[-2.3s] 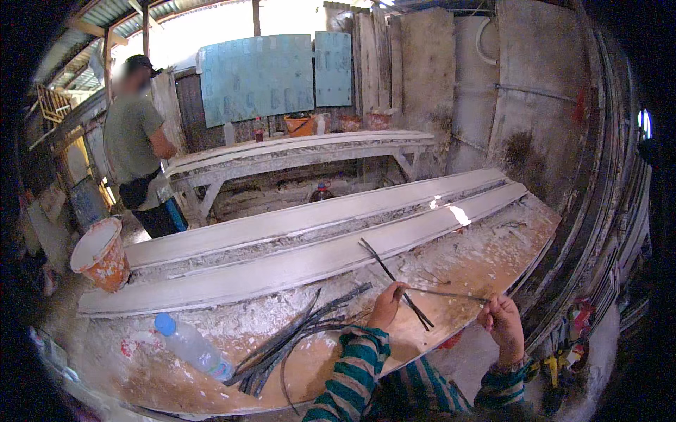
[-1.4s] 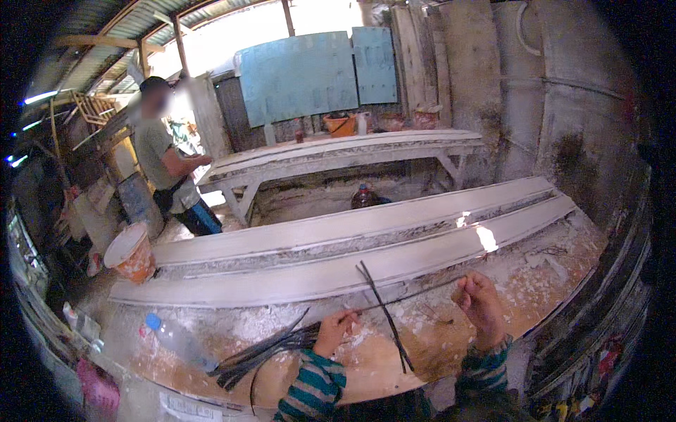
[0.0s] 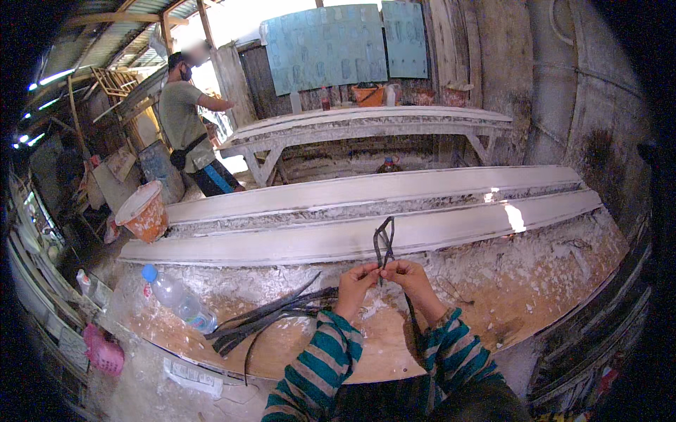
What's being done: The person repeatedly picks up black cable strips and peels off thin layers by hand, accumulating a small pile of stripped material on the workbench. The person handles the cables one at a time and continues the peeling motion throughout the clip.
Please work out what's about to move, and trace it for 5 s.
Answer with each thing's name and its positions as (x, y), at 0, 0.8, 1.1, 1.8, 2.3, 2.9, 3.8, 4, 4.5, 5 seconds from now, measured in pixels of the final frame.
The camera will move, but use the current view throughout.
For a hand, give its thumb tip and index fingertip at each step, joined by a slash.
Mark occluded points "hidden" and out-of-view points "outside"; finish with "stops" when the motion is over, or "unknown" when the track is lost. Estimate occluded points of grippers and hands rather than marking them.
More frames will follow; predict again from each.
black cable strip: (382, 247) (383, 248) (381, 247) (405, 260) (368, 241) (371, 241) (360, 243) (367, 241) (388, 254) (403, 254)
left hand: (377, 272)/(377, 268) (377, 271)/(382, 273) (379, 273)/(381, 274) (391, 285)/(389, 290) (370, 265)/(373, 269) (372, 266)/(373, 269) (373, 268)/(369, 270) (376, 269)/(372, 270) stops
right hand: (385, 273)/(385, 274) (385, 274)/(389, 273) (384, 278)/(389, 276) (418, 249)/(416, 236) (384, 284)/(376, 276) (382, 284)/(377, 278) (385, 271)/(384, 272) (386, 273)/(387, 270) (385, 286)/(383, 282) (387, 277)/(387, 272)

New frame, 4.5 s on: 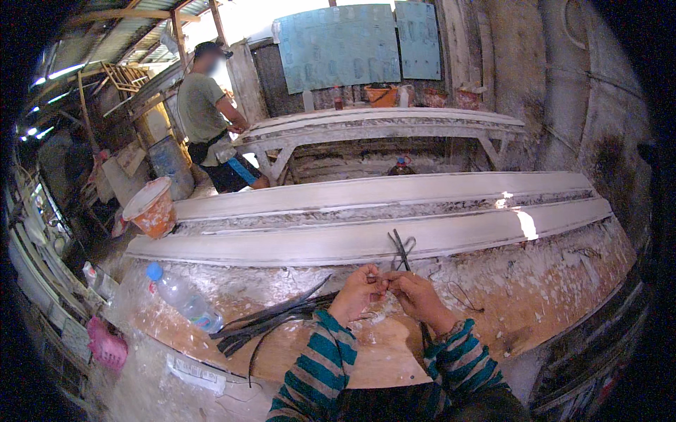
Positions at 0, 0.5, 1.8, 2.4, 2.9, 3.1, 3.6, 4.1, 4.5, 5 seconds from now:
black cable strip: (400, 258) (415, 259) (396, 275) (402, 295) (403, 294) (403, 290) (394, 280) (390, 280) stops
right hand: (395, 291)/(394, 287) (398, 283)/(398, 278) (399, 278)/(398, 273) (397, 279)/(391, 279) (400, 278)/(394, 277) (399, 280)/(396, 277) (395, 282)/(395, 273) (395, 285)/(401, 277) (391, 286)/(395, 271) (388, 291)/(393, 272)

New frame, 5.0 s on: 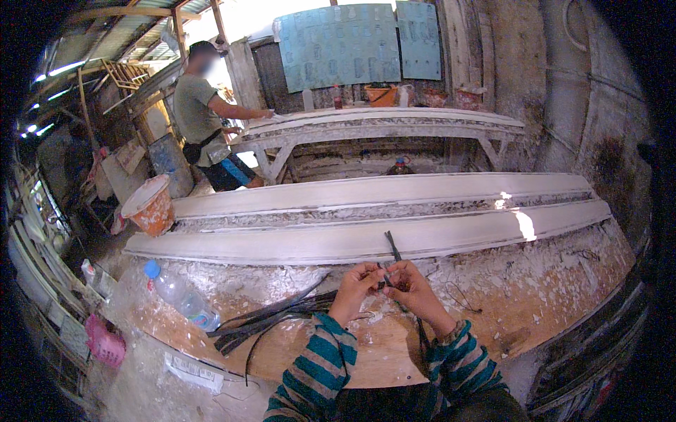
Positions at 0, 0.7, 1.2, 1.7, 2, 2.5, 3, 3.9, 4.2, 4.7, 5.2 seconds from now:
black cable strip: (384, 279) (383, 287) (407, 269) (410, 268) (409, 268) (395, 264) (386, 274) (408, 271) (383, 273) (371, 281) (388, 276)
left hand: (381, 272)/(380, 273) (381, 270)/(379, 269) (397, 291)/(397, 269) (399, 290)/(398, 267) (396, 283)/(393, 278) (373, 270)/(373, 272) (375, 271)/(373, 275) (389, 282)/(385, 284) (365, 266)/(364, 268) (359, 268)/(361, 267) (379, 272)/(376, 272)
right hand: (386, 291)/(391, 271) (383, 299)/(384, 287) (403, 275)/(406, 270) (414, 268)/(416, 257) (414, 268)/(416, 257) (422, 261)/(421, 248) (406, 278)/(402, 270) (428, 260)/(428, 253) (402, 284)/(402, 282) (393, 302)/(384, 300) (402, 284)/(407, 281)

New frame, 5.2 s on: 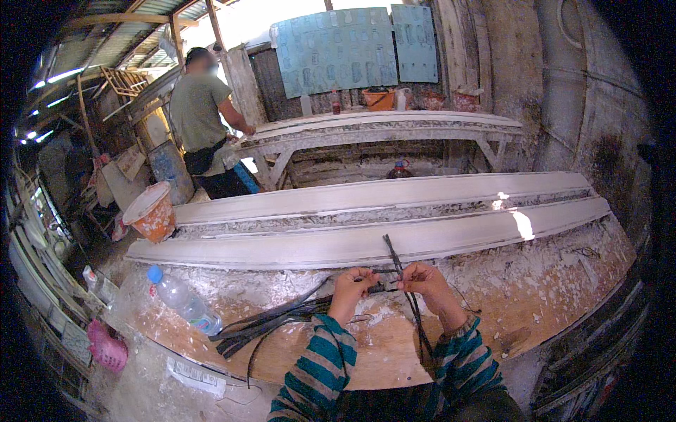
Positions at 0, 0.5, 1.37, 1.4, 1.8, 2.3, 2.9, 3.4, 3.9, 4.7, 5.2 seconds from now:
black cable strip: (387, 279) (408, 281) (385, 280) (385, 279) (405, 286) (388, 273) (380, 284) (400, 285) (391, 274) (389, 284) (395, 272)
left hand: (378, 275)/(375, 275) (396, 301)/(392, 297) (372, 274)/(370, 274) (374, 274)/(371, 275) (400, 298)/(394, 296) (368, 273)/(363, 276) (368, 272)/(366, 273) (392, 292)/(387, 290) (377, 278)/(369, 281) (383, 284)/(376, 283) (380, 276)/(372, 282)
right hand: (400, 286)/(406, 283) (421, 265)/(420, 256) (393, 300)/(393, 297) (395, 298)/(395, 295) (414, 268)/(420, 266) (409, 272)/(412, 268) (390, 301)/(390, 297) (416, 271)/(419, 271) (411, 270)/(411, 267) (397, 290)/(399, 287) (418, 268)/(418, 264)

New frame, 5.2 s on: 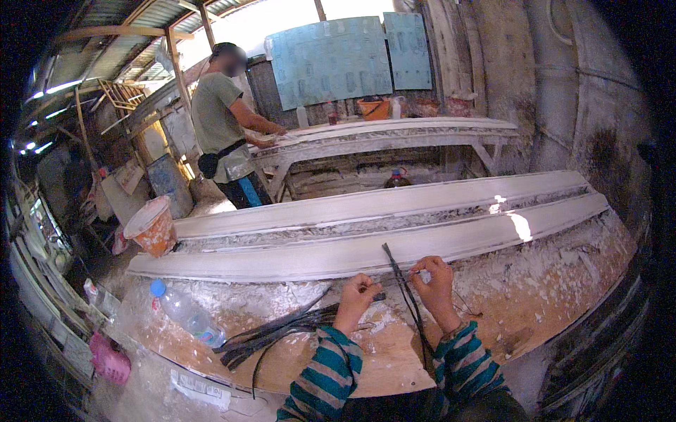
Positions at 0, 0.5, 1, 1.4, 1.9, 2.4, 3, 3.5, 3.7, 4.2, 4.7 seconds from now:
black cable strip: (395, 280) (367, 297) (408, 291) (403, 280) (369, 294) (409, 291) (404, 284) (363, 299) (374, 299) (407, 288) (421, 290)
left hand: (380, 285)/(373, 290) (362, 279)/(358, 282) (397, 307)/(395, 307) (388, 293)/(381, 297) (359, 279)/(360, 279) (401, 305)/(397, 306) (389, 292)/(388, 293) (356, 280)/(357, 280) (365, 284)/(365, 280) (395, 297)/(389, 301) (417, 311)/(408, 318)
right hand: (418, 275)/(418, 271) (379, 326)/(376, 321) (414, 277)/(419, 278) (417, 274)/(419, 270) (383, 321)/(381, 316) (412, 276)/(420, 276) (416, 272)/(417, 269) (372, 326)/(367, 319) (381, 318)/(381, 313) (414, 275)/(420, 276) (419, 271)/(420, 266)

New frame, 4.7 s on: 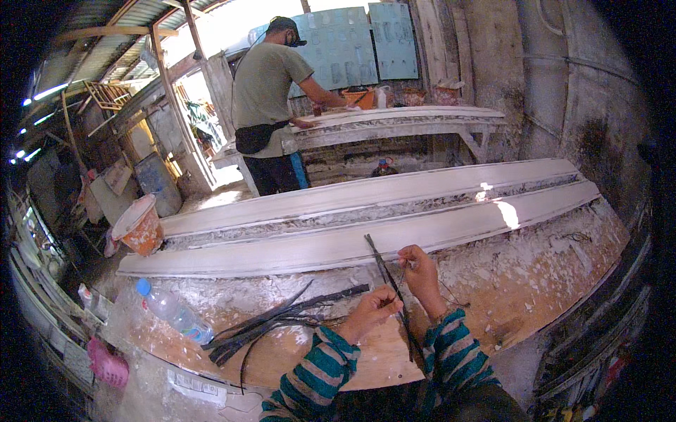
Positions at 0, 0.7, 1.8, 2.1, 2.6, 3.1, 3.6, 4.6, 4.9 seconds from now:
black cable strip: (402, 281) (358, 271) (431, 272) (427, 276) stops
black cable strip: (399, 296) (399, 296) (394, 299) (394, 298) (362, 272) (380, 253) (395, 250) (359, 257) (365, 259)
left hand: (401, 302)/(393, 309) (342, 267)/(342, 271) (382, 297)/(393, 288) (387, 301)/(391, 296) (351, 272)/(351, 269) (341, 267)/(343, 259) (350, 277)/(354, 267) (369, 278)/(373, 275) (370, 280)/(371, 276)
right hand: (404, 261)/(404, 256) (384, 276)/(386, 274) (447, 276)/(450, 271) (447, 268)/(450, 263) (384, 289)/(385, 285) (428, 248)/(417, 250) (453, 238)/(439, 222) (376, 283)/(378, 284) (377, 283)/(382, 283)

